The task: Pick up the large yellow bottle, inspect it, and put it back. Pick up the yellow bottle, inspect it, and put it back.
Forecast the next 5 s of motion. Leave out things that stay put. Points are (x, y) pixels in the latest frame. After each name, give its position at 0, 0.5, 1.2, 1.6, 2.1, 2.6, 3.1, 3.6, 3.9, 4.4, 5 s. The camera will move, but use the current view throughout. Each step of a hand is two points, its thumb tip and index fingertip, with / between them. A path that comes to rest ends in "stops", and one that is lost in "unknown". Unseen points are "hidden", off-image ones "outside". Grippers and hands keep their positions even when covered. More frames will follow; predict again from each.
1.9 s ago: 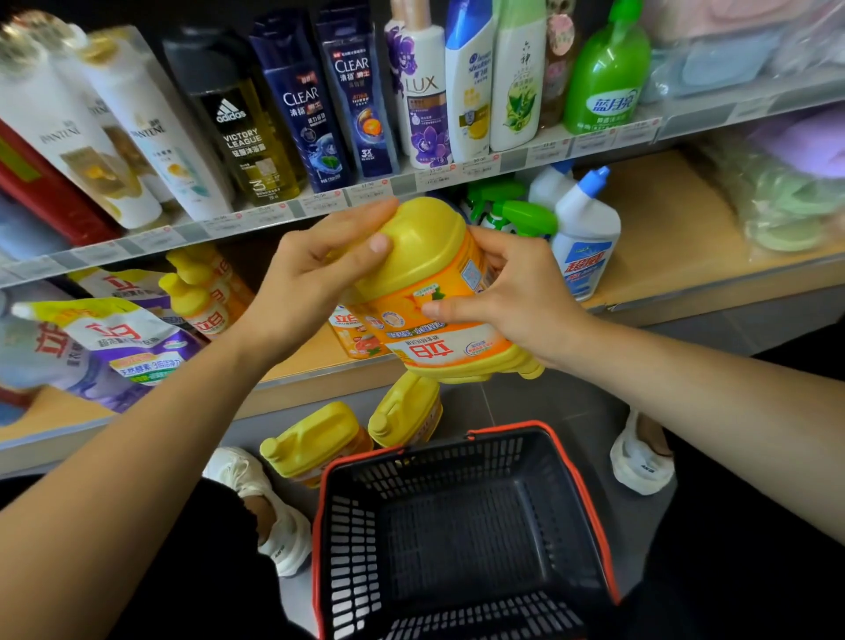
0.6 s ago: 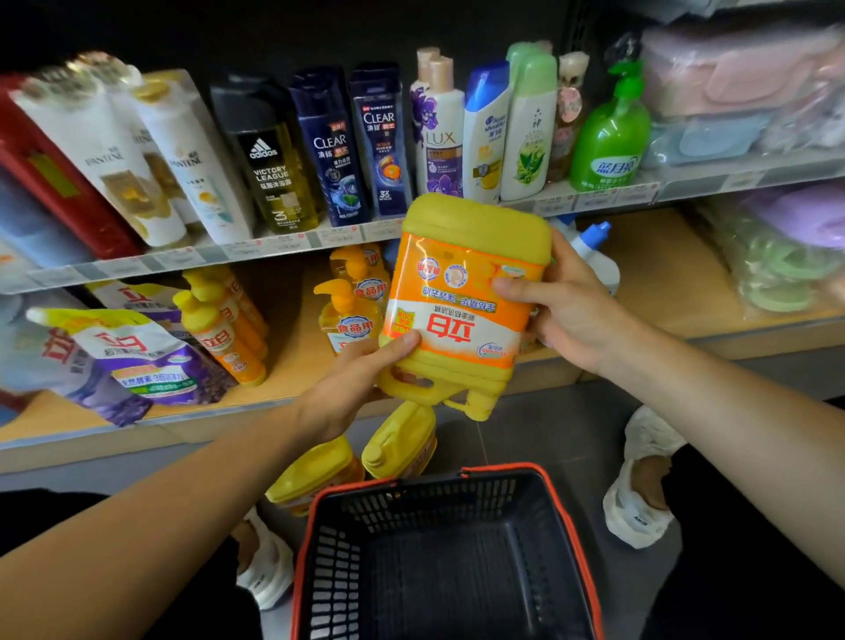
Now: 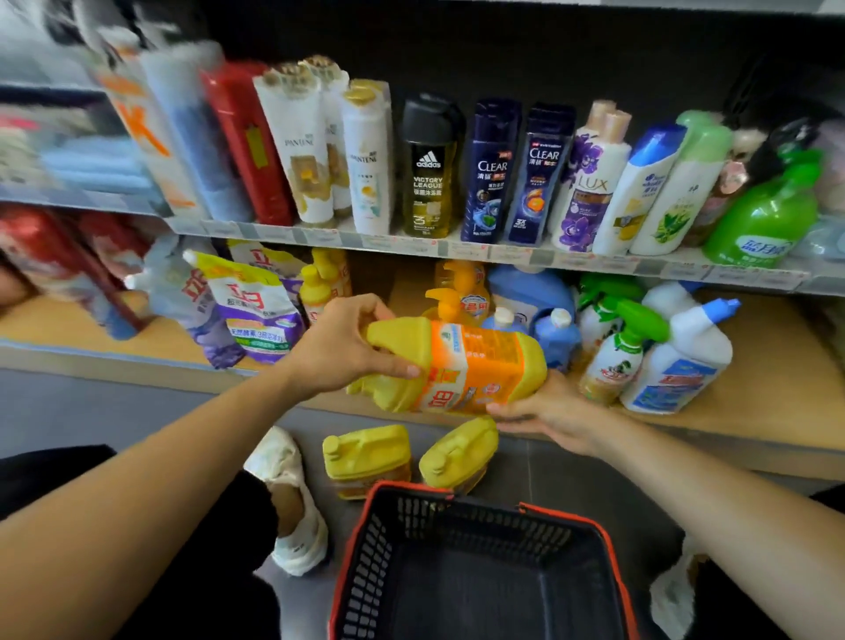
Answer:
large yellow detergent jug: (452, 366) (327, 345) (420, 309) (404, 297) (402, 293) (405, 277) stops
large yellow detergent jug: (368, 461) (368, 461) (368, 461) (368, 461) (368, 461) (373, 457) (366, 456) (369, 338) (390, 318) (391, 317) (376, 275)
large yellow detergent jug: (459, 455) (459, 455) (459, 455) (459, 455) (459, 455) (455, 459) (455, 462) (455, 461) (455, 460) (450, 447) (424, 358)
left hand: (420, 377)/(392, 335) (375, 336)/(362, 298) (377, 325)/(377, 286) (375, 331)/(336, 284) (385, 337)/(360, 275) (379, 446)/(374, 427) (357, 446)/(352, 430) (358, 320)/(348, 317) (386, 297)/(380, 283) (366, 351)/(334, 333) (357, 349)/(342, 323)
right hand: (487, 414)/(482, 378) (448, 335)/(448, 290) (456, 342)/(448, 285) (455, 359)/(456, 292) (461, 366)/(461, 303) (464, 452)/(450, 426) (465, 451)/(458, 432) (463, 453)/(460, 438) (462, 452)/(461, 439) (442, 434)/(444, 420) (424, 331)/(440, 341)

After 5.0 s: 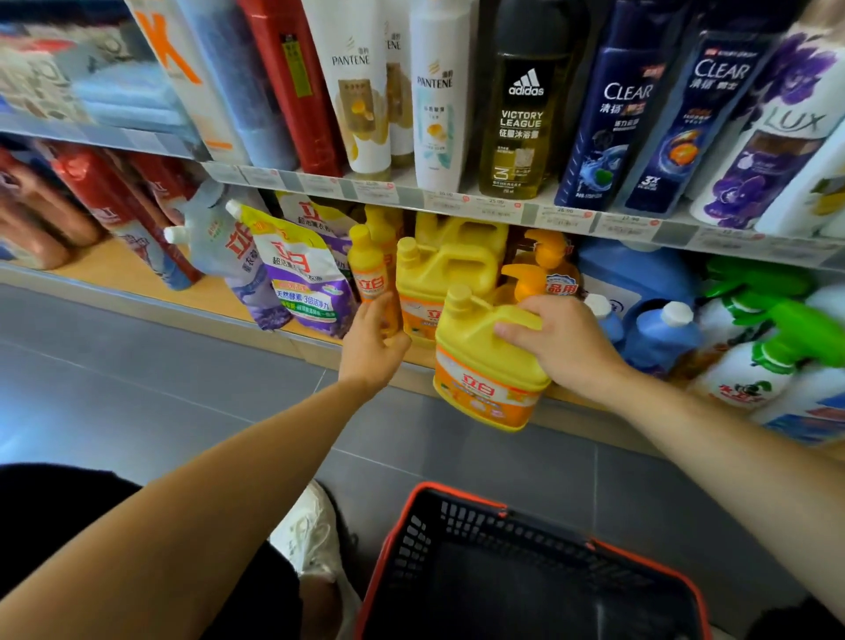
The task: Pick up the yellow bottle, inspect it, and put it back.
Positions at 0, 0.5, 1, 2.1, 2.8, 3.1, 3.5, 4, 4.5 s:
large yellow detergent jug: (491, 359) (421, 318) (434, 303) stops
slim yellow bottle with orange label: (372, 274) (365, 265) (365, 265) (345, 299) (436, 417) (467, 435) (477, 428) (450, 434) (460, 405)
left hand: (409, 329)/(395, 297) (441, 354)/(381, 305) (448, 341)/(399, 294) (351, 257)/(333, 237) (360, 296)/(384, 287) (414, 305)/(459, 296) (435, 320)/(456, 294) (427, 330)/(447, 307) (406, 388)/(411, 342)
right hand: (493, 323)/(513, 337) (429, 287)/(430, 272) (457, 317)/(440, 254) (443, 332)/(436, 256) (427, 483)/(446, 404) (478, 493)/(458, 437) (462, 480)/(489, 412) (436, 478)/(459, 412) (460, 458)/(483, 400)

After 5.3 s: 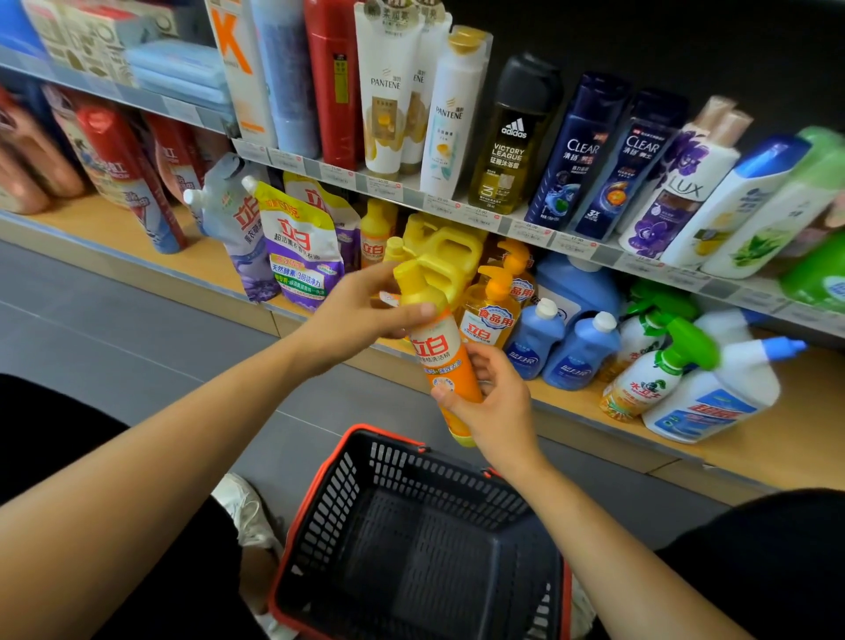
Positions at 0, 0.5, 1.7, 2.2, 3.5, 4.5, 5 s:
slim yellow bottle with orange label: (442, 354) (425, 307) (422, 295) (446, 301) (456, 355) (436, 344) (418, 330)
left hand: (429, 311)/(429, 282) (404, 271)/(393, 267) (401, 277)/(376, 251) (412, 302)/(400, 297) (467, 387)/(471, 328) (448, 351)/(439, 313) (395, 321)/(386, 341)
right hand: (431, 386)/(460, 345) (439, 387)/(472, 339) (457, 364)/(489, 324) (493, 339)/(516, 310) (511, 318)/(496, 296) (462, 363)/(470, 321) (460, 360)/(471, 336)

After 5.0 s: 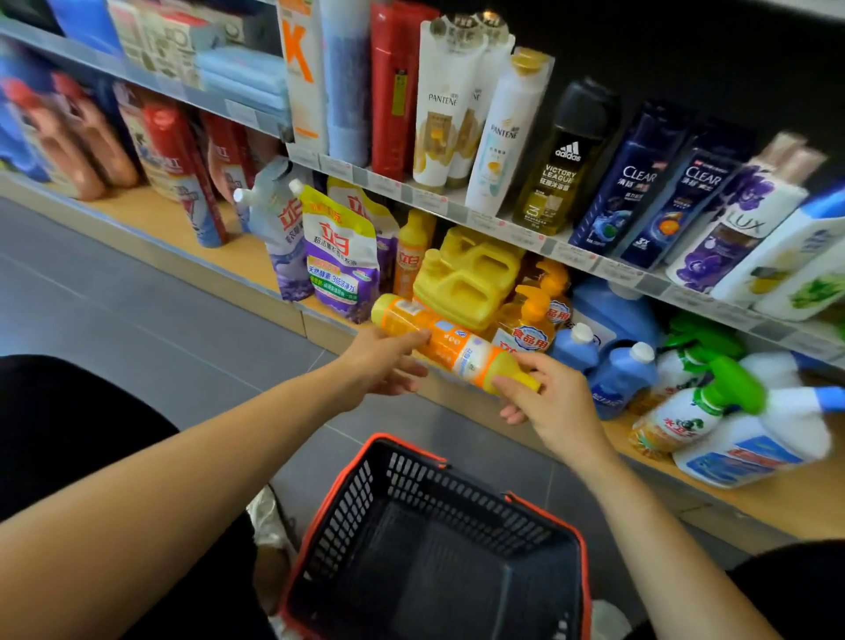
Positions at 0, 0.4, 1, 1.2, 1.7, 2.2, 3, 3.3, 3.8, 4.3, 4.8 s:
slim yellow bottle with orange label: (452, 344) (450, 398) (431, 399) stops
slim yellow bottle with orange label: (412, 253) (412, 253) (409, 255) (410, 255) (403, 271) (404, 310) (480, 396) (480, 400) (477, 395) (479, 391) (479, 388)
left hand: (431, 334)/(419, 352) (397, 300)/(400, 301) (417, 256)/(404, 229) (420, 254)/(405, 230) (415, 279)/(402, 247) (422, 282)/(417, 262) (469, 289)/(487, 280) (482, 304)/(499, 279) (468, 280)/(485, 274) (480, 301)/(482, 290) (477, 326)/(482, 273)
right hand: (495, 379)/(506, 355) (448, 370)/(464, 363) (439, 383)/(436, 358) (439, 364)/(434, 340) (454, 325)/(452, 294) (444, 327)/(447, 287) (461, 430)/(478, 366) (466, 438)/(472, 375) (452, 435)/(480, 369) (454, 426)/(482, 360) (470, 410)/(477, 366)

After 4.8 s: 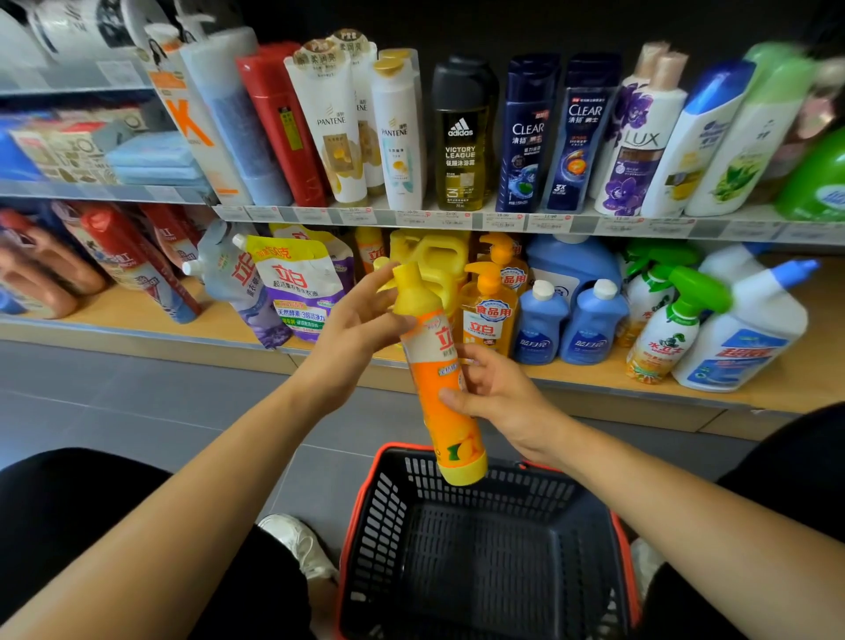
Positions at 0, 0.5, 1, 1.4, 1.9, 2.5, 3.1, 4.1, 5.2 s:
slim yellow bottle with orange label: (438, 375) (415, 344) (414, 322) (408, 310) (405, 311) (498, 372) (454, 372) (438, 360) (395, 323)
left hand: (415, 319)/(410, 268) (401, 292)/(393, 285) (394, 289)/(374, 268) (376, 299)/(372, 264) (370, 286)/(361, 284) (441, 377)/(437, 327) (461, 405)/(461, 349) (449, 386)/(445, 341) (379, 308)/(382, 323)
right hand: (437, 397)/(439, 354) (425, 416)/(444, 367) (457, 352)/(434, 348) (461, 349)/(445, 343) (445, 376)/(454, 340) (465, 358)/(477, 310) (458, 359)/(461, 326) (472, 353)/(456, 336) (460, 374)/(465, 341)

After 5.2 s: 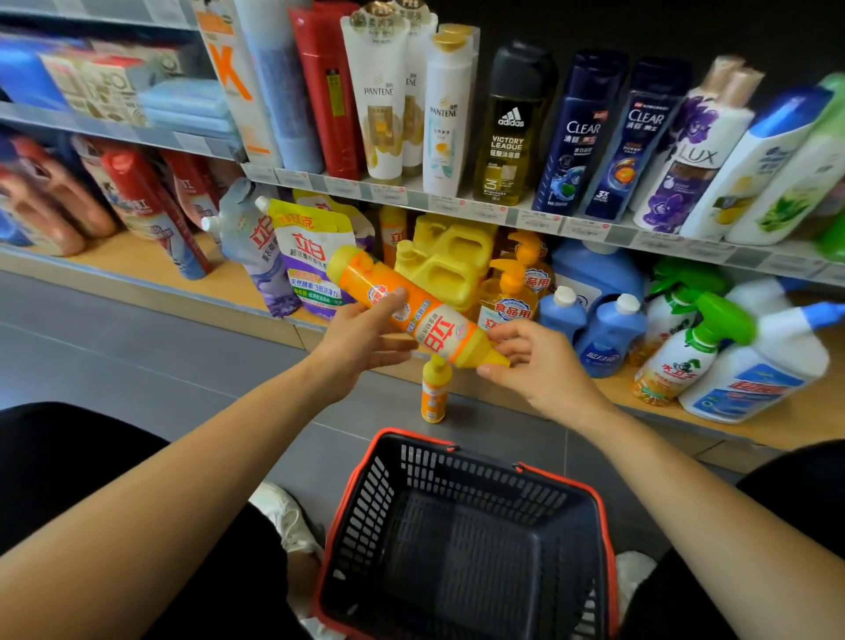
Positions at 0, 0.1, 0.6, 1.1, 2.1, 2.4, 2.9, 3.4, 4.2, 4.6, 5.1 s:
slim yellow bottle with orange label: (417, 309) (419, 324) (480, 398) (468, 411) stops
slim yellow bottle with orange label: (393, 234) (393, 234) (393, 234) (393, 234) (393, 234) (393, 234) (386, 239) (386, 247) (366, 263) (423, 309) (455, 312)
left hand: (404, 291)/(403, 307) (401, 309)/(401, 341) (393, 338)/(393, 346) (416, 288)/(398, 234) (380, 260)/(377, 238) (380, 262)/(373, 228) (402, 247)/(381, 212) (402, 249)/(387, 222) (388, 258)/(380, 230) (418, 279)/(412, 247) (463, 319)/(437, 269)
right hand: (477, 370)/(486, 337) (483, 359)/(490, 332) (470, 369)/(466, 347) (472, 397)/(463, 378) (425, 292)/(424, 242) (424, 292)/(428, 241) (425, 291)/(428, 241) (426, 290)/(429, 241) (406, 294)/(421, 238) (432, 399)/(442, 353) (444, 401)/(486, 361)

